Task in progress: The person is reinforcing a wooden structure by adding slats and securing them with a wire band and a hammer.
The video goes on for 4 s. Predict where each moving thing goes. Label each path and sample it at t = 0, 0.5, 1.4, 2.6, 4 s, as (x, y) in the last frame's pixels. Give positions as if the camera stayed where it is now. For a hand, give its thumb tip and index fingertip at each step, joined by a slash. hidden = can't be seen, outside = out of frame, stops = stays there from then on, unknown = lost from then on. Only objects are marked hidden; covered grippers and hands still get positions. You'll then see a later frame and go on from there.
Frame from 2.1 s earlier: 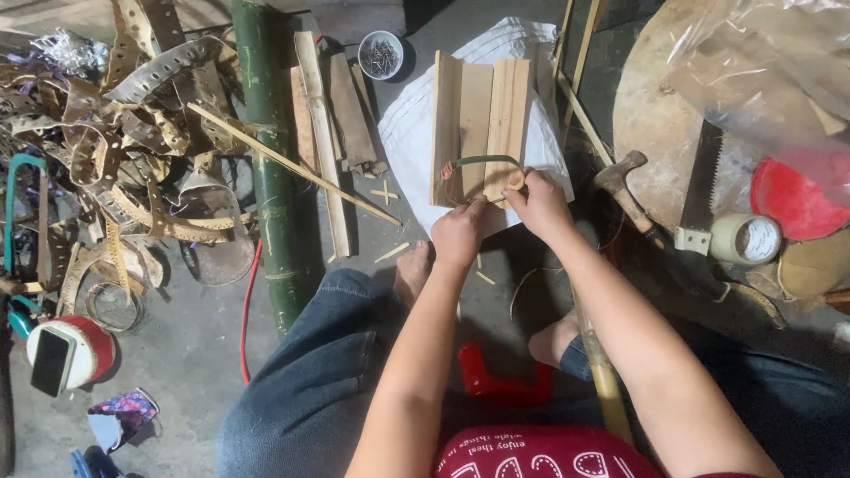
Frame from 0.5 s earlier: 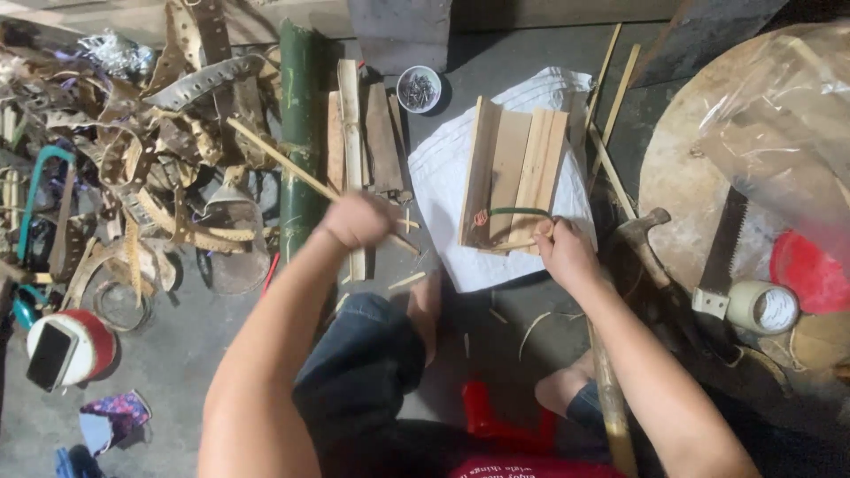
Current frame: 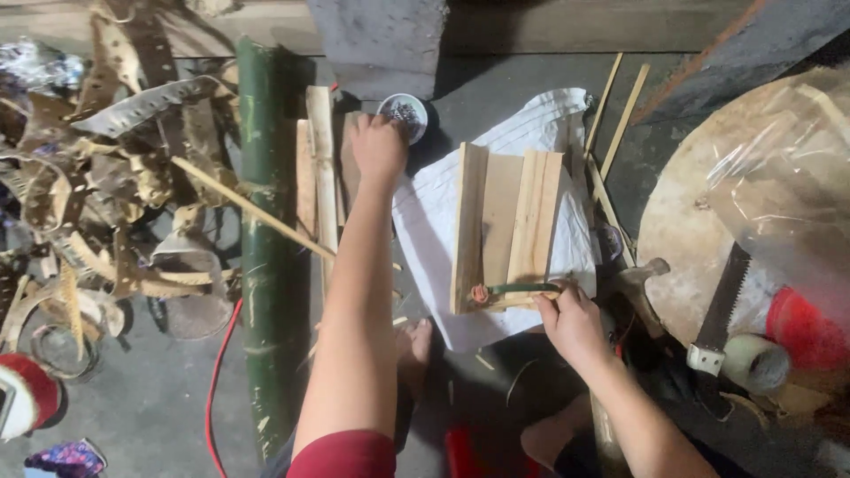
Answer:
left hand: (400, 129)/(397, 130) (390, 121)/(391, 123) (329, 149)/(326, 143) (512, 316)/(518, 306) (501, 317)/(512, 303)
right hand: (538, 293)/(550, 288) (537, 295)/(546, 287) (536, 293)/(547, 285) (541, 305)/(536, 303) (543, 307)/(544, 304)

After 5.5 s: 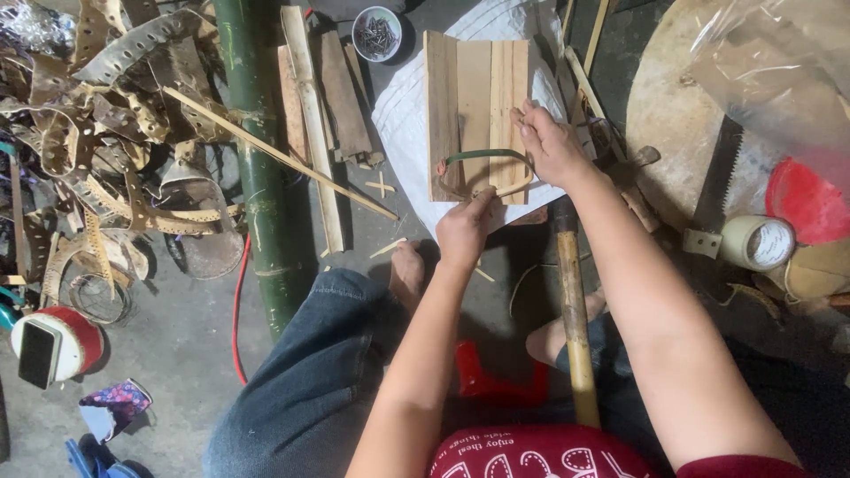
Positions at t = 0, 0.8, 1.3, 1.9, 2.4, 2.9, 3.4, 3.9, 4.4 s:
left hand: (486, 207)/(491, 193) (485, 213)/(492, 193) (489, 205)/(492, 194) (492, 206)/(493, 194) (493, 209)/(492, 197) (492, 209)/(493, 195) (495, 213)/(495, 203) (502, 202)/(497, 195) (503, 202)/(499, 200)
right hand: (519, 128)/(518, 127) (517, 127)/(515, 124) (552, 115)/(553, 119) (519, 199)/(515, 196) (505, 193)/(501, 189) (506, 193)/(500, 192) stops

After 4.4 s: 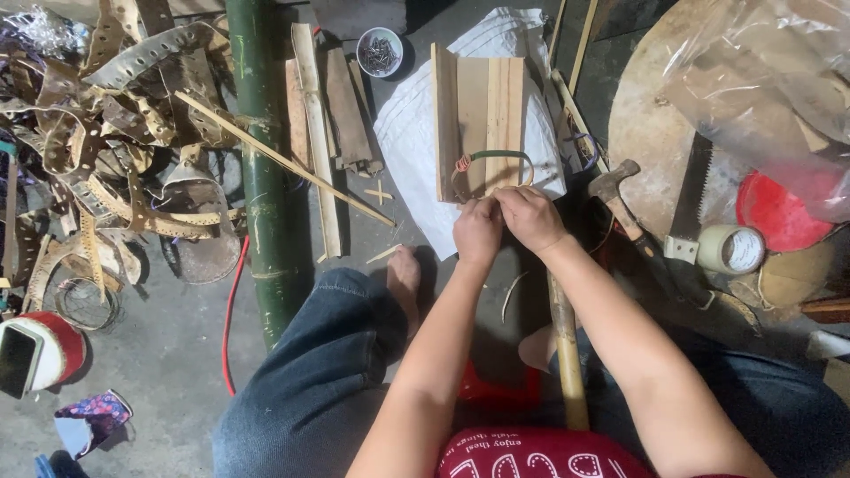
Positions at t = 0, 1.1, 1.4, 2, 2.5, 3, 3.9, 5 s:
claw hammer with wooden handle: (620, 206) (620, 206) (620, 206) (622, 205) (618, 202) (615, 204) (538, 213) (540, 210)
right hand: (504, 194)/(492, 195) (533, 193)/(527, 188) (537, 255)/(557, 249) (621, 223)/(634, 217) (612, 227)/(632, 210) (616, 219)/(627, 210) (553, 237)/(562, 221) (540, 236)/(558, 227)

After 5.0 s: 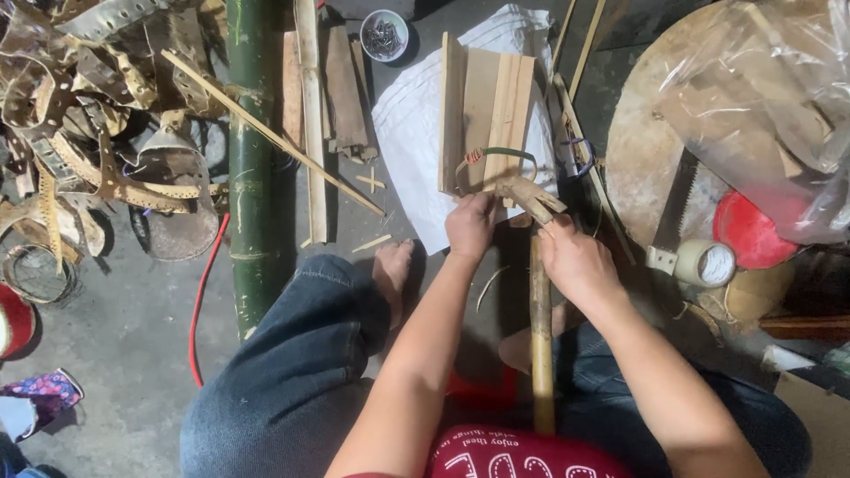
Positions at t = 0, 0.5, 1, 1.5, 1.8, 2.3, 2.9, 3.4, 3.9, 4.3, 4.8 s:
claw hammer with wooden handle: (539, 212) (532, 211) (527, 212) (538, 214) (528, 214) (523, 211) (525, 216) (524, 212) (518, 214) (516, 208) (517, 207)
right hand: (538, 238)/(554, 231) (540, 237)/(548, 227) (529, 235)/(543, 235) (533, 237)/(545, 245) (536, 239)/(552, 231) (532, 237)/(548, 230) (529, 238)/(545, 240) (530, 236)/(548, 229) stops

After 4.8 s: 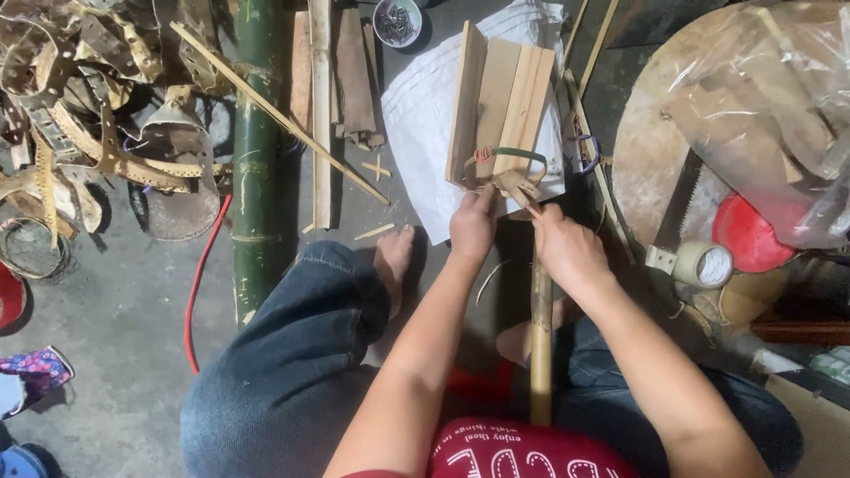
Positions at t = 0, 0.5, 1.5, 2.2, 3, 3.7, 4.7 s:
claw hammer with wooden handle: (526, 199) (521, 199) (524, 199) (610, 200) (602, 208) stops
left hand: (493, 203)/(490, 190) (489, 199)/(493, 193) (490, 200)/(492, 194) (447, 143)/(438, 147) (454, 153)/(456, 146) (459, 137)/(454, 135) (440, 171)/(443, 138)
right hand: (534, 224)/(550, 221) (529, 220)/(549, 221) (535, 222)/(551, 226) (607, 221)/(622, 212) (527, 174)/(527, 173) (508, 182)/(509, 181) (508, 184)/(511, 176)

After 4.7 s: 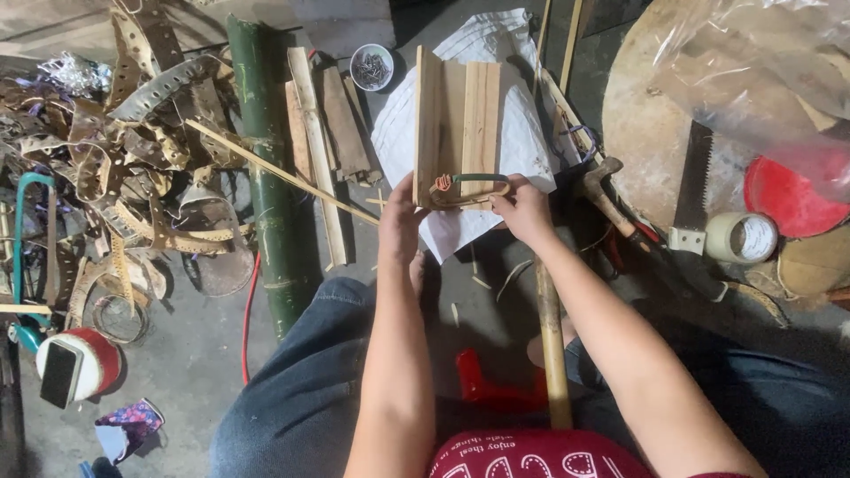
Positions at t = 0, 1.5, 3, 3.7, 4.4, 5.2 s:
left hand: (416, 200)/(419, 168) (477, 210)/(459, 187) (461, 222)/(440, 180) (460, 222)/(446, 187) (415, 174)/(428, 166) (420, 182)/(423, 178)
right hand: (494, 197)/(497, 189) (491, 207)/(499, 183) (503, 184)/(493, 179) (498, 190)/(487, 184) (502, 183)/(492, 178) (663, 141)/(662, 135)

